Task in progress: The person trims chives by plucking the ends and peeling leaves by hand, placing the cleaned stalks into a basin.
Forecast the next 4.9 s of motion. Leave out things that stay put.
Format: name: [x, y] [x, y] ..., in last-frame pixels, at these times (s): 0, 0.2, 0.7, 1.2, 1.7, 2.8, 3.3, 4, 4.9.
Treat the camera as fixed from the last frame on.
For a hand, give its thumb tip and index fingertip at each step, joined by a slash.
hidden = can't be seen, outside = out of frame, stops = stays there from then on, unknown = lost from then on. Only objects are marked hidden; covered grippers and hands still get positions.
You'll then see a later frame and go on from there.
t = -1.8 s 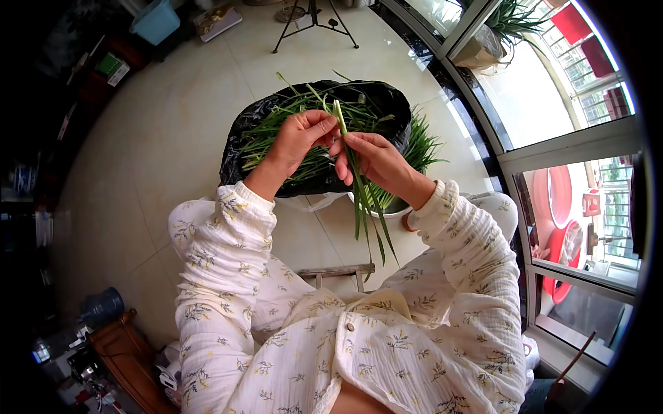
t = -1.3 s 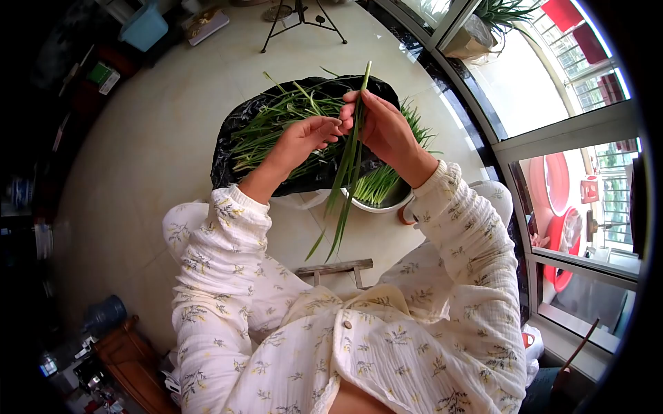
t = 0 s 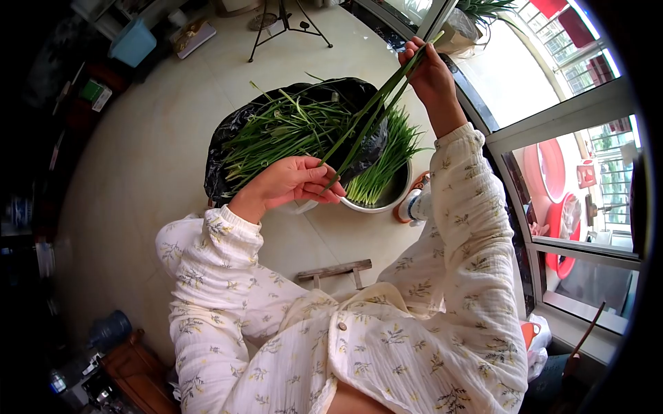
green chive stalk: [375, 103] [377, 98] [370, 79] [365, 71] [382, 67] [381, 72] [387, 88] [381, 123] [448, 127]
left hand: [324, 166]/[336, 178] [317, 155]/[332, 169] [288, 125]/[308, 127] [258, 128]/[276, 122] [283, 131]/[281, 126] [299, 128]/[305, 133] [287, 135]/[284, 123] [352, 163]/[364, 162] [280, 151]/[279, 133]
right hand: [431, 43]/[412, 38] [434, 42]/[416, 36] [429, 41]/[412, 37] [431, 39]/[415, 33] [452, 40]/[437, 32] [447, 40]/[432, 33] [458, 46]/[444, 38] [418, 57]/[400, 56] [408, 169]/[398, 163]

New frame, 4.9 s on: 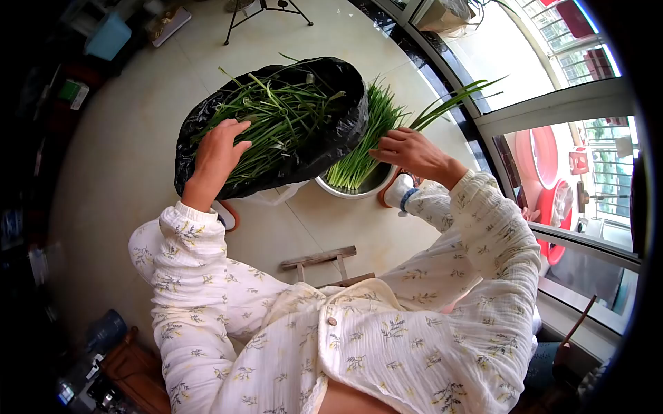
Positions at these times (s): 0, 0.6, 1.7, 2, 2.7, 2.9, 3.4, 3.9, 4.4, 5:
green chive stalk: hidden hidden [191, 111] [136, 116] [261, 153] [262, 153] [276, 166] [286, 164] [287, 169] [310, 121]
left hand: [248, 142]/[246, 123] [206, 118]/[202, 109] [157, 125]/[153, 123] [95, 121]/[104, 115] [237, 108]/[242, 105] [243, 109]/[245, 107] [245, 102]/[254, 112] [268, 116]/[269, 120] [263, 105]/[266, 114] [288, 133]/[321, 156]
right hand: [389, 158]/[378, 151] [351, 170]/[349, 169] [251, 142]/[245, 135] [232, 94]/[223, 87] [249, 135]/[256, 145] [252, 129]/[257, 139] [262, 129]/[262, 144] [271, 131]/[271, 147] [272, 132]/[270, 150] [323, 53]/[305, 68]

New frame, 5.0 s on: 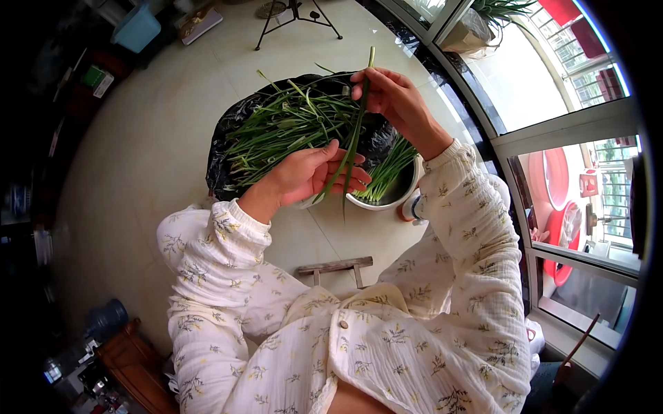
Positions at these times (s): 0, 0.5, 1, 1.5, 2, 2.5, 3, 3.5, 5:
green chive stalk: [356, 129] [377, 117] [389, 80] [420, 129] hidden hidden hidden hidden hidden
left hand: [336, 138]/[362, 163] [339, 169]/[353, 177] [320, 146]/[329, 150] [266, 141]/[261, 130] [247, 140]/[244, 129] [239, 169]/[240, 164] [251, 179]/[251, 168] [250, 152]/[245, 145] [225, 164]/[221, 162]
right hand: [372, 69]/[355, 80] [405, 55]/[386, 61] [458, 51]/[442, 47] [409, 157]/[405, 151] [378, 191]/[375, 186] [370, 207]/[363, 204] [314, 171]/[310, 165] [290, 150]/[282, 136] [294, 158]/[292, 152]

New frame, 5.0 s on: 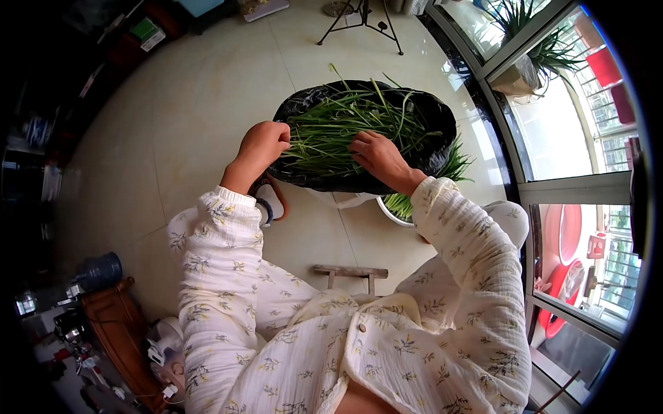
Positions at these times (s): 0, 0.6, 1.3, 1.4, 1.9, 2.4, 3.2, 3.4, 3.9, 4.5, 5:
bunch of green chives: [326, 166] [327, 173] [321, 166] [321, 153] [332, 134] [325, 144] [334, 132] [334, 132] [325, 139] [325, 137] hidden
left hand: [285, 146]/[282, 142] [290, 192]/[291, 188] [277, 181]/[272, 177] [273, 181]/[267, 177] [291, 164]/[286, 158] [285, 141]/[284, 137] [294, 130]/[294, 127] [294, 123]/[293, 119] [294, 123]/[291, 118] [302, 136]/[299, 130] [338, 103]/[341, 88]
right hand: [356, 157]/[355, 152] [351, 202]/[349, 199] [340, 176]/[335, 170] [343, 162]/[342, 154] [356, 137]/[358, 128] [345, 155]/[347, 153] [363, 133]/[364, 129] [369, 128]/[370, 125] [351, 151]/[346, 148] [343, 136]/[342, 130] [361, 114]/[366, 109]

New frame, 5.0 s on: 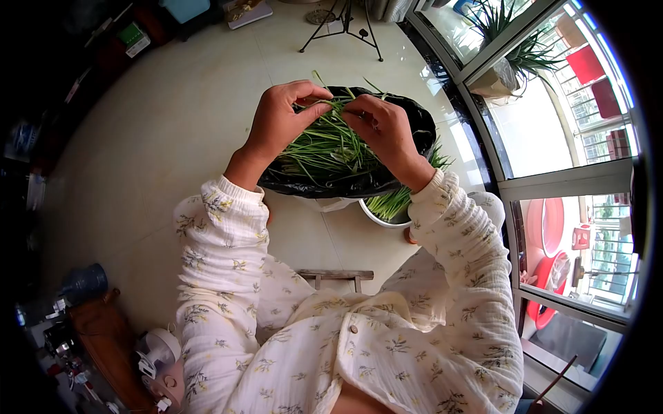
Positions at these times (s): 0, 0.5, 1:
green chive stalk: [350, 124] [384, 139] [388, 121]
left hand: [326, 107]/[328, 93] [365, 102]/[367, 82] [369, 104]/[368, 104]
right hand: [347, 118]/[352, 113] [385, 107]/[381, 113] [386, 122]/[395, 120]

